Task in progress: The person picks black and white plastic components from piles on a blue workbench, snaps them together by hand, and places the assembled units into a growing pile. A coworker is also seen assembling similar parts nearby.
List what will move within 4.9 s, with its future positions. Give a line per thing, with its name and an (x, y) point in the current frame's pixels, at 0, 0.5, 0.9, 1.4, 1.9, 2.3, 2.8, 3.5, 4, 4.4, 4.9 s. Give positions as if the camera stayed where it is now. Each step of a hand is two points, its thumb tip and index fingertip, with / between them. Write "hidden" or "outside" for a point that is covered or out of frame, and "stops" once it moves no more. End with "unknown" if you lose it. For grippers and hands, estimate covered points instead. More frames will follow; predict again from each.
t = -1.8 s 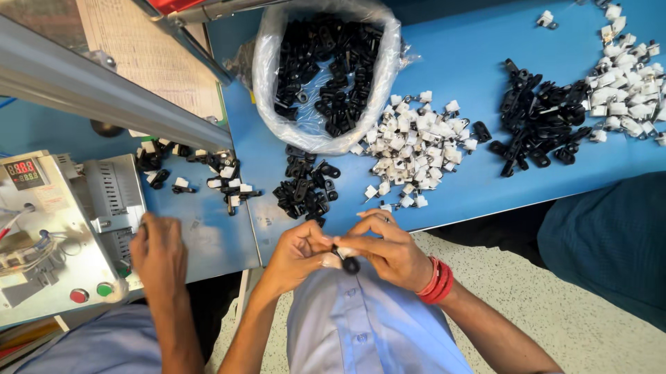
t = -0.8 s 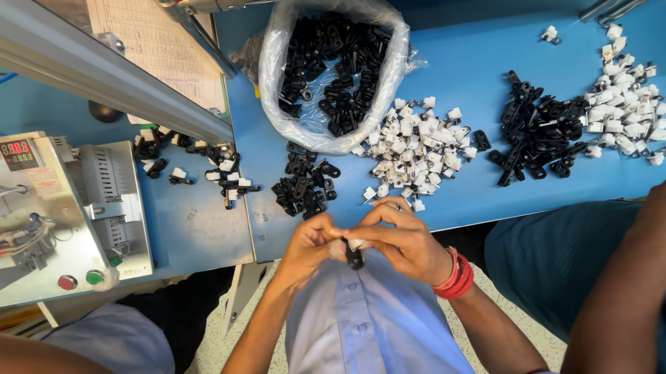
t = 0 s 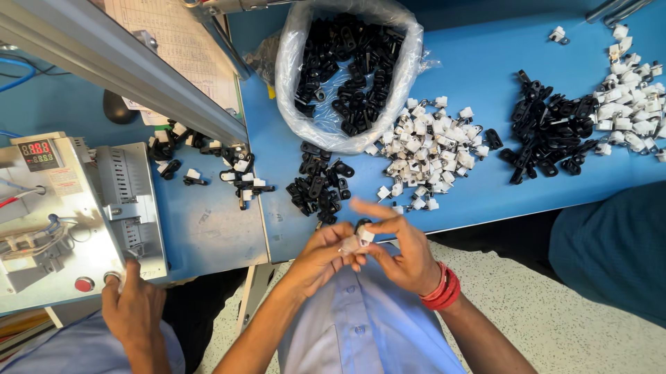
black plastic component: (361, 224) (362, 237) (351, 231) (349, 230) (355, 224) (343, 223) (216, 196) (201, 188) stops
white plastic component: (365, 236) (374, 238) (367, 234) (356, 250) (361, 241) (354, 230) (225, 202) (209, 187) stops
black plastic component: hidden hidden hidden hidden hidden hidden hidden (309, 222) (345, 217) (356, 216) (350, 265)
left hand: (351, 242)/(356, 234) (344, 247)/(354, 235) (333, 230)/(344, 228) (340, 233)/(343, 225) (345, 240)/(350, 218) (334, 230)/(340, 213) (228, 207)/(215, 190) (321, 220)/(311, 216) (353, 235)/(345, 208) (352, 230)/(346, 206) (338, 240)/(357, 248)
right hand: (363, 243)/(369, 227) (366, 241)/(379, 227) (364, 234)/(378, 226) (347, 269)/(359, 237) (346, 260)/(364, 226) (345, 247)/(352, 219) (360, 213)/(365, 187) (352, 228)/(352, 211) (364, 221)/(367, 201) (369, 232)/(374, 215) (387, 261)/(381, 263)

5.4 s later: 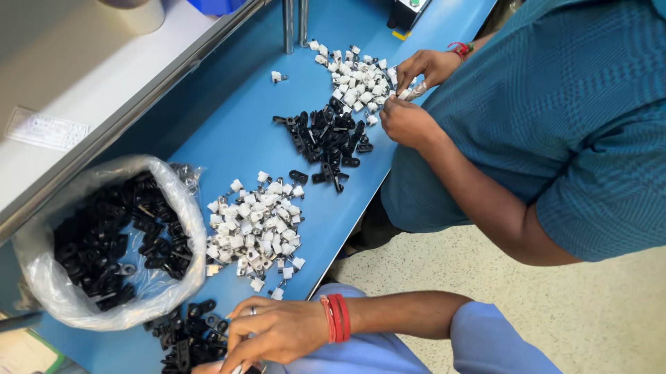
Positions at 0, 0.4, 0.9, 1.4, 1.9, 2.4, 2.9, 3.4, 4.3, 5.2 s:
black plastic component: hidden hidden hidden (235, 355) (218, 364) (213, 350) (202, 360) (197, 359) hidden outside
white plastic component: (225, 348) (230, 348) (240, 355) (250, 362) (239, 362) (227, 358) (214, 371) (209, 372) hidden outside
white plastic component: hidden hidden hidden hidden hidden hidden hidden hidden (262, 288) (233, 333)
left hand: (239, 353)/(250, 335) (243, 341)/(252, 325) (246, 344)/(254, 327) (235, 360)/(244, 339) outside/(218, 368) (226, 362)/(232, 338) (223, 356)/(231, 340) (247, 358)/(230, 332) outside (236, 363)/(219, 346)
right hand: (250, 368)/outside (242, 357)/(226, 352) (243, 367)/(240, 356) (254, 360)/(244, 353) outside/(238, 353) (254, 365)/(243, 341) (253, 369)/(241, 341) (246, 367)/(236, 338) (273, 301)/(259, 288) (239, 341)/(226, 329)

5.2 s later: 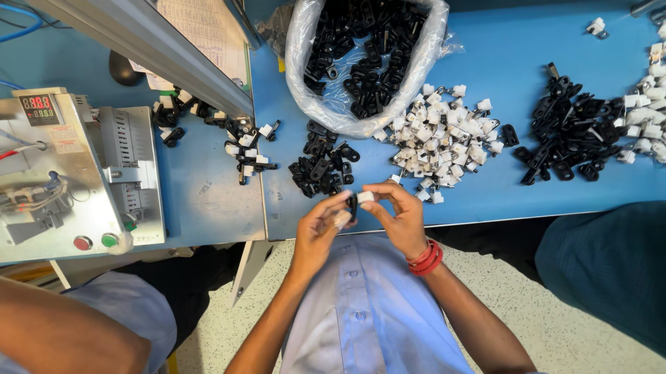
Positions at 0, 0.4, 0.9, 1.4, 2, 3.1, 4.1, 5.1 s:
black plastic component: (351, 208) (358, 241) (374, 239) (355, 204) (363, 208) (344, 223) (369, 197) (231, 182)
white plastic component: (365, 197) (368, 228) (365, 228) (366, 212) (373, 210) (348, 244) (365, 214) (226, 187)
left hand: (344, 217)/(345, 194) (344, 225)/(354, 225) (355, 231)/(353, 225) (350, 220)/(349, 205) (341, 222)/(350, 210) (338, 222)/(344, 224) (347, 212)/(351, 189) (288, 192)/(281, 176)
right hand: (363, 207)/(363, 189) (373, 229)/(363, 220) (381, 224)/(363, 216) (371, 222)/(374, 200) (367, 218)/(384, 206) (352, 253)/(354, 231) (361, 226)/(381, 205) (401, 203)/(410, 183)

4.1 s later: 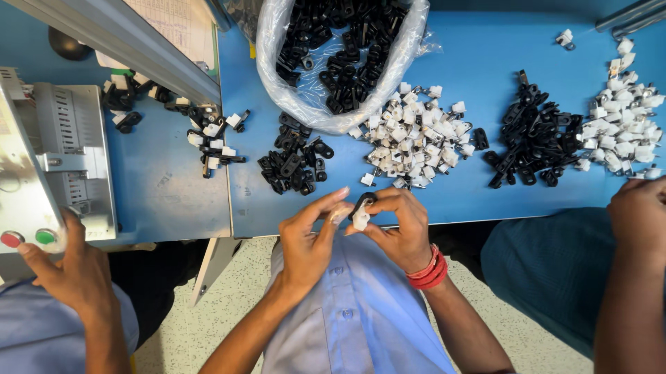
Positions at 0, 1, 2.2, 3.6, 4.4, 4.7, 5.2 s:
black plastic component: (365, 201) (210, 177) (210, 177) (210, 177) (210, 177) (210, 177) hidden
white plastic component: (361, 218) (203, 183) (203, 183) (203, 183) hidden hidden hidden
black plastic component: hidden hidden (353, 238) (376, 209) (356, 213) (362, 211) (371, 202)
white plastic component: hidden (393, 188) (369, 229) (390, 210) (362, 234) (369, 228) (375, 220)
left hand: (338, 212)/(342, 188) (271, 187)/(264, 170) (344, 225)/(355, 219) (354, 216)/(362, 207) (348, 211)/(349, 206) (339, 214)/(347, 203) (354, 219)/(360, 195)
right hand: (351, 227)/(374, 206) (387, 199)/(397, 179) (374, 228)/(370, 220) (369, 217)/(397, 200) (352, 244)/(363, 217) (354, 241)/(366, 215) (358, 233)/(379, 206)

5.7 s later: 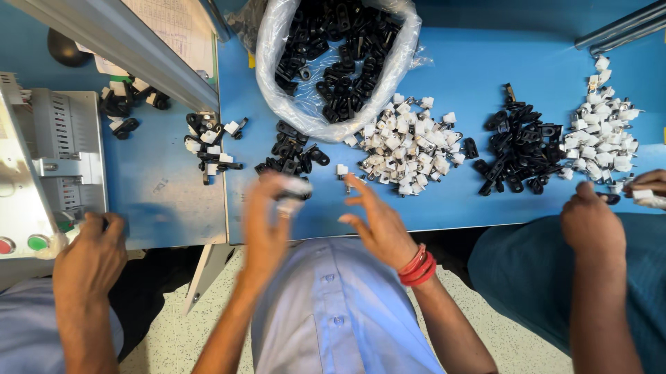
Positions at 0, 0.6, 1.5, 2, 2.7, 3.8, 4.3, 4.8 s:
black plastic component: (292, 194) (184, 161) stops
white plastic component: (297, 186) (179, 155) stops
black plastic component: (318, 156) (328, 157) (352, 202) (343, 246) (356, 207) (328, 217) (332, 215) (338, 210)
white plastic component: hidden (360, 194) (358, 206) (357, 241) (360, 219) (332, 232) (342, 231) (344, 228)
left hand: (285, 203)/(281, 182) (325, 170)/(325, 149) (338, 210)/(339, 190) (329, 228)/(347, 236) (344, 223)/(349, 214) (320, 212)/(323, 213) (322, 205)/(326, 214) (333, 225)/(338, 210)
right hand: (349, 217)/(356, 177) (353, 199)/(360, 189) (359, 212)/(363, 194) (362, 236)/(353, 233) (354, 229)/(363, 211) (337, 238)/(343, 223) (344, 238)/(342, 220) (344, 233)/(349, 214)

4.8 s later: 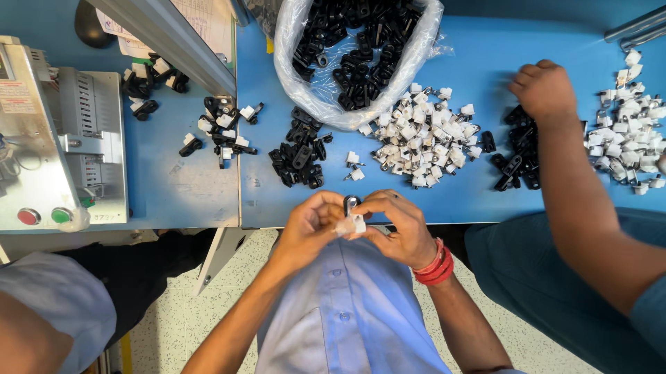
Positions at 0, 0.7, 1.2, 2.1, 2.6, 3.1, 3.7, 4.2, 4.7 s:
black plastic component: (352, 205) (346, 198) (214, 154) (215, 162) stops
white plastic component: (357, 223) (355, 210) (223, 158) (221, 166) stops
black plastic component: hidden hidden hidden (342, 182) (335, 243) (355, 207) (363, 201) (341, 197) (333, 199)
white plastic component: (353, 158) (353, 158) (361, 158) (358, 184) (356, 238) (367, 208) (368, 212) (362, 200) (349, 212)
left hand: (345, 219)/(350, 204) (332, 195)/(339, 197) (219, 170)/(200, 148) (338, 198)/(337, 172) (331, 220)/(347, 233) (344, 218)/(345, 203) (336, 215)/(345, 204) (303, 198)/(316, 192) (313, 207)/(324, 203)
right hand: (355, 228)/(361, 208) (356, 222)/(351, 198) (356, 171)/(363, 154) (354, 191)/(359, 175) (364, 230)/(357, 228) (365, 218)/(368, 194) (352, 217)/(380, 203) (344, 202)/(360, 186) (328, 217)/(350, 204)

